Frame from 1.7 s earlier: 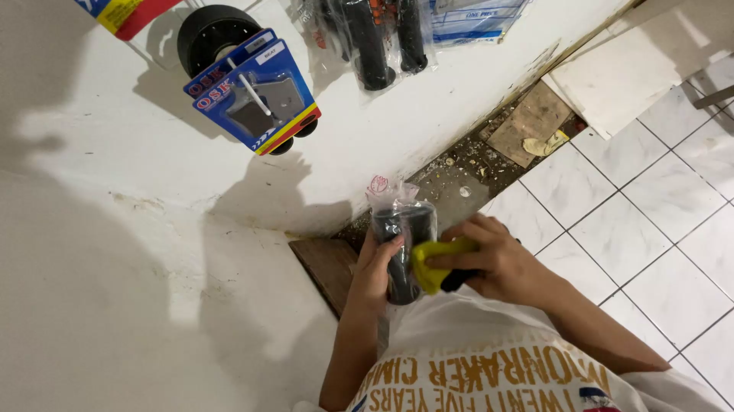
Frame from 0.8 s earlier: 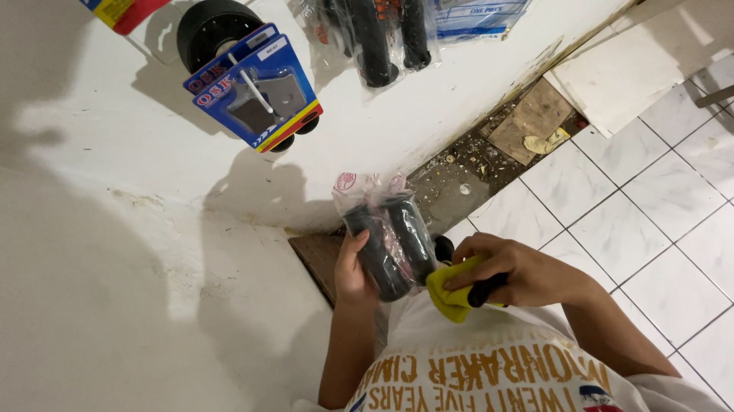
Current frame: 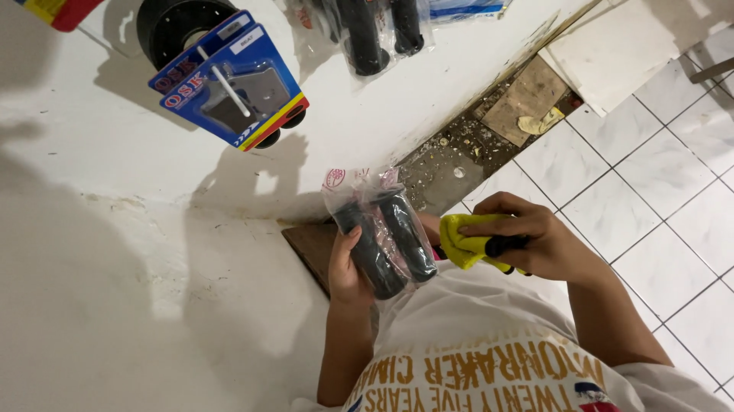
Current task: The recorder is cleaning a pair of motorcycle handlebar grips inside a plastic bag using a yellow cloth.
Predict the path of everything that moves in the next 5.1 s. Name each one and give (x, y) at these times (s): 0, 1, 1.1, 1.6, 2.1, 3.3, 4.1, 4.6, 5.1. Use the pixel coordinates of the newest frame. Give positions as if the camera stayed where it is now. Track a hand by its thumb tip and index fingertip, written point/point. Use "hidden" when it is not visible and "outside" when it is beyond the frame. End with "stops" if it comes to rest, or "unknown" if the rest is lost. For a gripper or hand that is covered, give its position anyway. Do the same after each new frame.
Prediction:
bagged pair of black handlebar grips: (381, 235) (347, 239) (348, 238) (358, 238) (366, 239) (389, 239) (396, 220) (402, 214) (395, 215)
yellow cloth with black trim: (473, 240) (486, 241) (489, 240) (474, 224) (470, 225) (443, 235) (453, 239) (464, 233) (467, 232)
left hand: (356, 229)/(368, 205) (317, 239)/(330, 215) (317, 239)/(333, 215) (327, 238)/(344, 214) (336, 239)/(354, 215) (373, 241)/(385, 207) (377, 224)/(392, 198) (391, 222)/(397, 198) (382, 222)/(385, 196)
right hand: (492, 260)/(470, 230) (511, 257)/(483, 228) (511, 255)/(485, 224) (500, 243)/(472, 213) (492, 245)/(467, 213) (456, 254)/(438, 227) (461, 253)/(441, 225) (471, 254)/(455, 219) (475, 249)/(458, 216)

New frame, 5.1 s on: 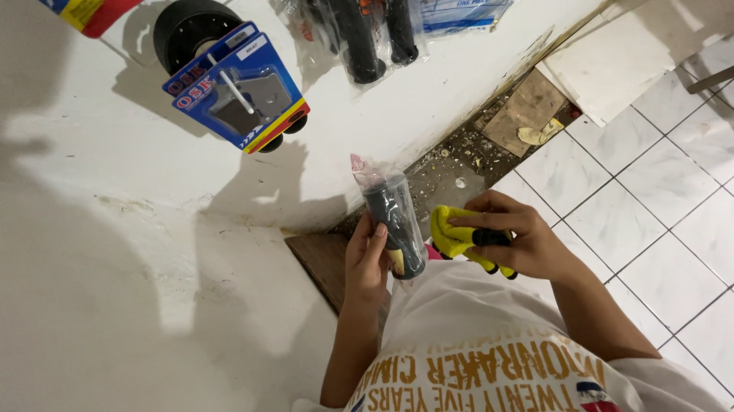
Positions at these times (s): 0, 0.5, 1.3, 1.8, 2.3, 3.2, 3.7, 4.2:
bagged pair of black handlebar grips: (393, 220) (390, 220) (418, 230) (421, 232) (419, 233) (408, 226) stops
yellow cloth with black trim: (463, 235) (455, 229) (442, 230) (454, 220) (453, 235) hidden hidden (419, 272)
left hand: (381, 227)/(384, 201) (386, 230)/(378, 203) (399, 229)/(408, 209) (404, 228)/(414, 208) (400, 230)/(411, 208) (383, 222)/(395, 207) (376, 225)/(386, 208) (379, 235)/(389, 221)
right hand: (471, 252)/(454, 220) (462, 251)/(448, 218) (461, 249)/(441, 220) (464, 241)/(454, 209) (469, 252)/(451, 229) (506, 346)/(449, 317) (531, 371)/(457, 335) (429, 281)/(408, 262)

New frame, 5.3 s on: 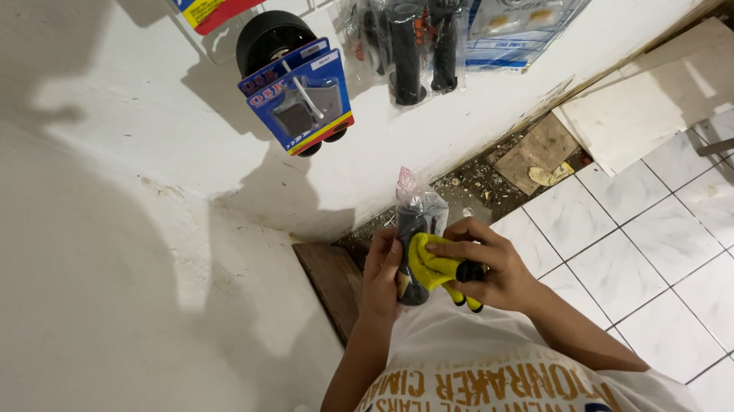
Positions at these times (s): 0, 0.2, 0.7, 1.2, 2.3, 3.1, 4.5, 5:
bagged pair of black handlebar grips: (417, 237) (416, 237) (404, 241) (389, 235) (388, 239) (393, 239) (408, 240) (411, 243)
yellow cloth with black trim: (439, 263) (437, 262) (427, 251) (415, 245) (451, 247) (442, 279) (457, 278) (460, 256)
left hand: (396, 243)/(402, 231) (394, 243)/(400, 231) (376, 246)/(394, 229) (361, 246)/(385, 219) (378, 245)/(368, 218) (397, 243)/(380, 218) (414, 245)/(399, 219) (416, 250)/(400, 223)
right hand: (449, 286)/(433, 250) (445, 285)/(431, 248) (437, 270)/(422, 232) (425, 266)/(407, 228) (456, 269)/(444, 232) (457, 296)/(433, 272) (476, 301)/(449, 272) (475, 272)/(456, 247)

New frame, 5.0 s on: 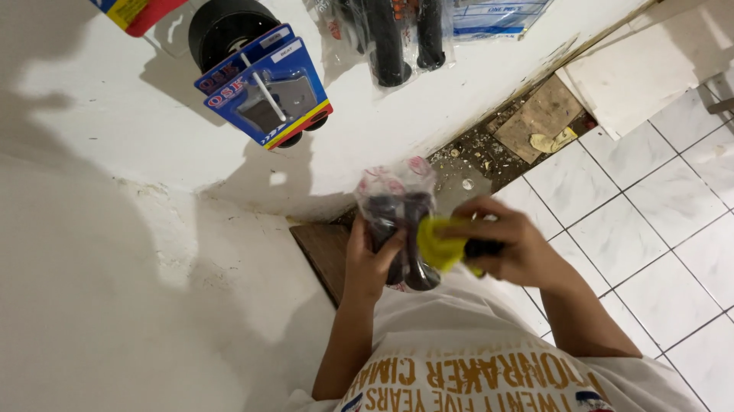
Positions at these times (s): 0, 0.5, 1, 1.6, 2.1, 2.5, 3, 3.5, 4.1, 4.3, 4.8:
bagged pair of black handlebar grips: (399, 228) (403, 228) (403, 229) (399, 227) (389, 222) (388, 221) (391, 223) (387, 223) (388, 224) (391, 223) (370, 219)
yellow cloth with black trim: (448, 243) (444, 240) (440, 239) (445, 234) (437, 255) (439, 250) (440, 256) (434, 286) (445, 268) (430, 287) (441, 274)
left hand: (404, 236)/(388, 207) (412, 237)/(393, 207) (411, 238)/(396, 208) (407, 233)/(393, 207) (399, 228)/(383, 203) (401, 228)/(382, 203) (400, 231)/(385, 206) (391, 225)/(379, 200) (391, 228)/(379, 202) (396, 226)/(382, 201) (373, 226)/(361, 203)
right hand: (464, 258)/(443, 233) (460, 257)/(438, 229) (448, 253)/(438, 226) (458, 250)/(444, 223) (438, 267)/(428, 247) (435, 262)/(428, 244) (446, 270)/(432, 249) (451, 299)/(425, 279) (459, 278)/(439, 258) (454, 301)/(423, 283) (454, 289)/(433, 264)

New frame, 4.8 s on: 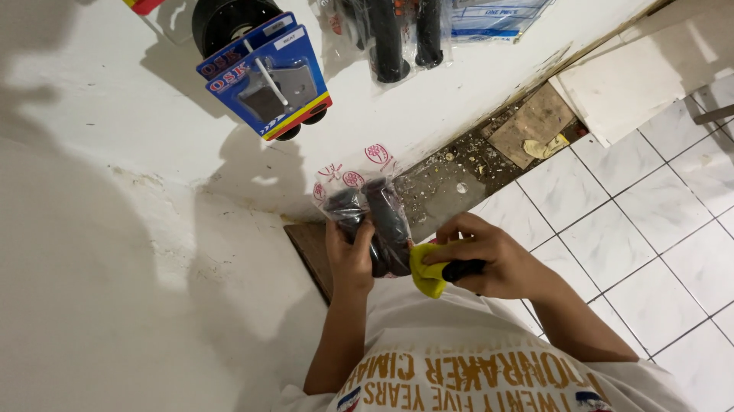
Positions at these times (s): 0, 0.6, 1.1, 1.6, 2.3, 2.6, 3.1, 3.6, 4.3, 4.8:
yellow cloth with black trim: (437, 269) (429, 284) (448, 277) (454, 242) (449, 250) (427, 261) (442, 236) (430, 262) (436, 242) (439, 247)
left hand: (369, 223)/(357, 200) (370, 225)/(356, 203) (367, 223)/(359, 203) (359, 219)/(346, 201) (386, 224)/(355, 197) (392, 225)/(361, 206) (388, 227)/(358, 208) (384, 223)/(352, 204) (381, 225)/(355, 210) (382, 230)/(364, 215)
right hand: (449, 284)/(429, 259) (443, 301)/(421, 277) (461, 283)/(433, 266) (457, 250)/(442, 226) (461, 267)/(446, 243) (425, 268)/(415, 253) (438, 252)/(434, 225) (435, 272)/(422, 255) (443, 256)/(430, 231) (451, 258)/(433, 236)

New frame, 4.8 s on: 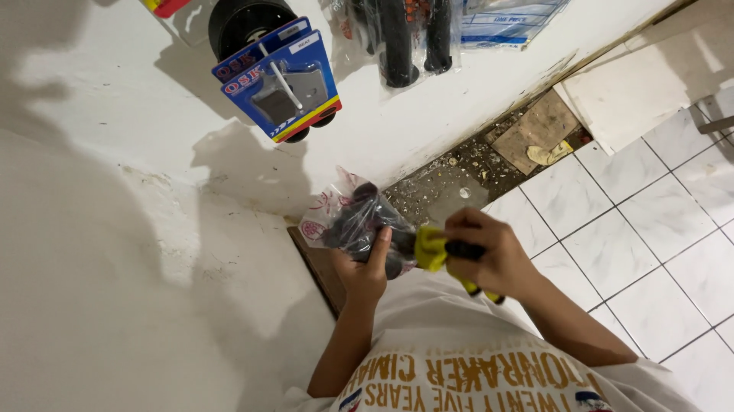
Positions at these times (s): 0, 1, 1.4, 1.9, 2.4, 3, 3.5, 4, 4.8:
bagged pair of black handlebar grips: (362, 224) (375, 226) (395, 240) (399, 239) (395, 236) (392, 230) (390, 234) (398, 247) (390, 253)
yellow cloth with black trim: (443, 251) (438, 259) (444, 239) (441, 234) (431, 236) (426, 256) (426, 263) (438, 239) (436, 237)
left hand: (386, 232)/(368, 217) (391, 237)/(372, 211) (409, 251)/(400, 219) (409, 252)/(396, 215) (387, 238)/(386, 201) (382, 227)/(383, 200) (378, 234)/(385, 205) (385, 253)/(392, 221) (372, 252)/(377, 230)
right hand: (455, 261)/(437, 239) (442, 288)/(435, 249) (447, 257)/(445, 228) (443, 249)/(440, 224) (438, 251)/(425, 224) (445, 273)/(418, 250) (435, 277)/(418, 255) (442, 254)/(433, 226) (438, 255)/(433, 229)

